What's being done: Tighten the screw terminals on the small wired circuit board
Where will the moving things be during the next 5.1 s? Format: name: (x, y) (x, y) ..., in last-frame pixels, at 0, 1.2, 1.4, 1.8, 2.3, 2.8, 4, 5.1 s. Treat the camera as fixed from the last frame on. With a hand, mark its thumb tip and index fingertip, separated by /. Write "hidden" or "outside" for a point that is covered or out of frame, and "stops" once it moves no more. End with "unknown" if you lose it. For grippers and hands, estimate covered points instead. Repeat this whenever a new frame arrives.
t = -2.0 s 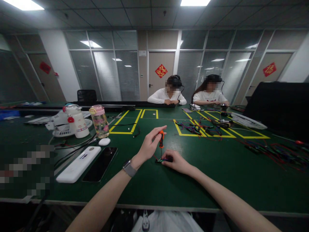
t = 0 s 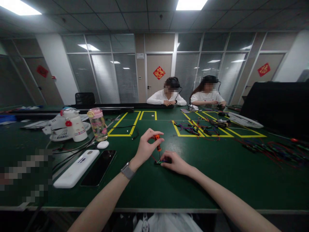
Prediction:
left hand: (163, 138)/(164, 134) (160, 136)/(163, 132) (158, 137)/(163, 129) (160, 137)/(163, 133) (160, 137)/(163, 132) (158, 137)/(162, 128) (157, 137)/(163, 129) (161, 139)/(163, 136)

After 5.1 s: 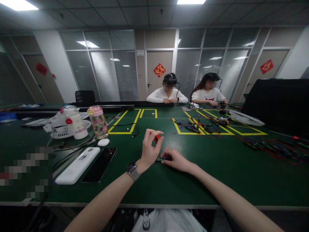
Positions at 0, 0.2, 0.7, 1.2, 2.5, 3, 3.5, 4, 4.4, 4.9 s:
left hand: (161, 137)/(163, 134) (159, 136)/(163, 130) (161, 136)/(164, 129) (159, 136)/(165, 129) (161, 135)/(163, 130) (160, 135)/(164, 126) (161, 136)/(164, 128) (163, 136)/(162, 131) (158, 134)/(163, 127) (157, 134)/(162, 128)

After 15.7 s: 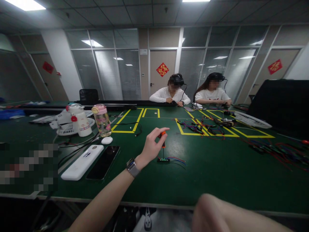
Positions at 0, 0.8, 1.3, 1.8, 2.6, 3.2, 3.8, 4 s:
right hand: (174, 227)/(169, 222) (162, 148)/(164, 146) (163, 146)/(164, 140) (163, 144)/(164, 141) (164, 144)/(164, 145) (163, 152)/(163, 147) (163, 162)/(162, 156) (165, 163)/(163, 160)

